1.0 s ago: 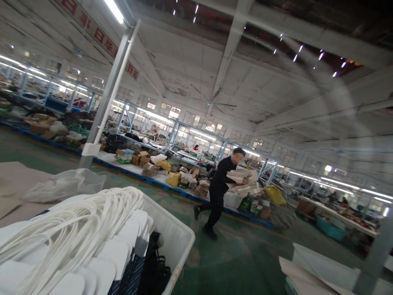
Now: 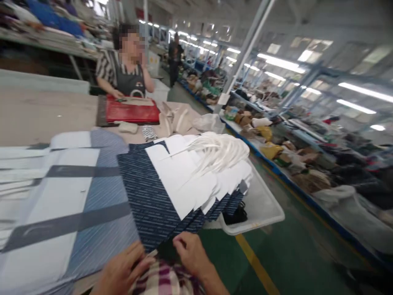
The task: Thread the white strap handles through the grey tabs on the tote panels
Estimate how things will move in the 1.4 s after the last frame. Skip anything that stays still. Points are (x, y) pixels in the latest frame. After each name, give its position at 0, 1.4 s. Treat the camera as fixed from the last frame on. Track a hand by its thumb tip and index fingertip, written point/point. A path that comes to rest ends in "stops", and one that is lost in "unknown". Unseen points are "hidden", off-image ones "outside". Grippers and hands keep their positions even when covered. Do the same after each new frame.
right hand: (173, 248)/(168, 252) (85, 210)/(89, 213)

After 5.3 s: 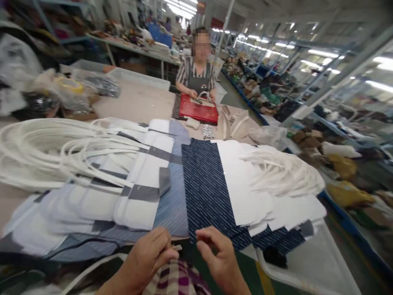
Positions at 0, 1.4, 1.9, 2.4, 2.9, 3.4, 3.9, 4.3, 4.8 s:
navy and white tote panel with strap handle: (154, 176) (154, 176) (154, 176) (154, 176) (155, 183) (162, 172) (231, 185) (219, 185) (219, 185)
narrow tan strip of tape: (176, 247) hidden hidden hidden (101, 230) (125, 219) (148, 207) (141, 213) (123, 211)

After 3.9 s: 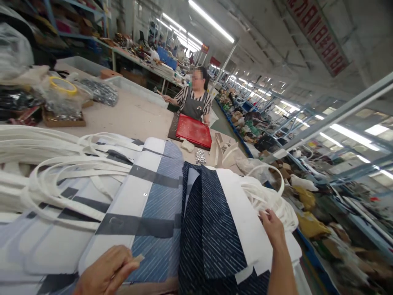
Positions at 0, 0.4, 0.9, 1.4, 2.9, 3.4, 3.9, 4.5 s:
navy and white tote panel with strap handle: (224, 221) (212, 221) (212, 221) (212, 221) hidden hidden hidden hidden
navy and white tote panel with strap handle: (140, 209) (140, 209) (140, 209) (140, 209) (210, 216) (212, 218) stops
narrow tan strip of tape: (139, 259) (130, 269) (106, 264) hidden hidden (137, 273) (115, 268) hidden
left hand: (139, 262)/(130, 274) (132, 271)/(118, 280) (102, 262)/(102, 273) (92, 252)/(93, 260) unknown
right hand: (261, 212)/(263, 213) (157, 256)/(151, 247) (114, 262)/(108, 269) (146, 193)/(147, 196) (238, 198)/(233, 195) (171, 251)/(167, 243) (125, 260)/(119, 268) (152, 198)/(151, 202)

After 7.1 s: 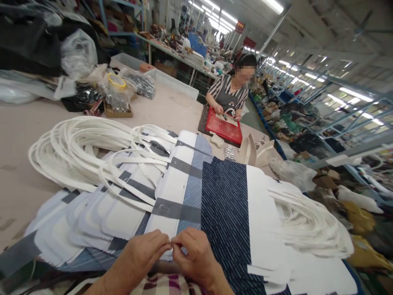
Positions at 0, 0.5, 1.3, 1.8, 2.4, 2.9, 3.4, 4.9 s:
navy and white tote panel with strap handle: (178, 193) (178, 193) (178, 193) (187, 201) (245, 220) stops
navy and white tote panel with strap handle: hidden hidden hidden (178, 208) (178, 208) (178, 208) (178, 208) (196, 211)
narrow tan strip of tape: (171, 243) (154, 247) (131, 253) (149, 261) (171, 270) (172, 254) (156, 226) (152, 258)
left hand: (168, 242)/(166, 250) (153, 231)/(150, 241) (144, 233)/(147, 235) unknown
right hand: (177, 244)/(172, 249) (185, 186)/(184, 190) (168, 190)/(168, 188) (185, 191)/(182, 188) (290, 231)/(294, 230) (178, 253)/(172, 256) (166, 220)/(162, 223) (198, 193)/(193, 194)

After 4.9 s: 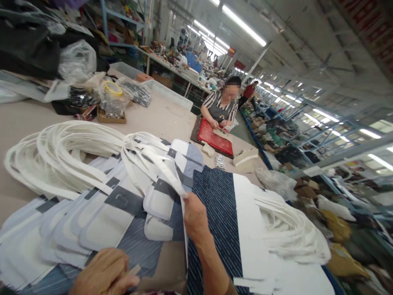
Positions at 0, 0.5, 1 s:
navy and white tote panel with strap handle: (183, 217) (236, 234) (236, 234)
narrow tan strip of tape: (134, 270) (163, 272) (157, 268)
left hand: (130, 278)/(115, 285) (172, 279)/(150, 280) (167, 272)/(150, 276)
right hand: (186, 200)/(181, 202) (270, 235)/(273, 234) (164, 268)/(159, 275)

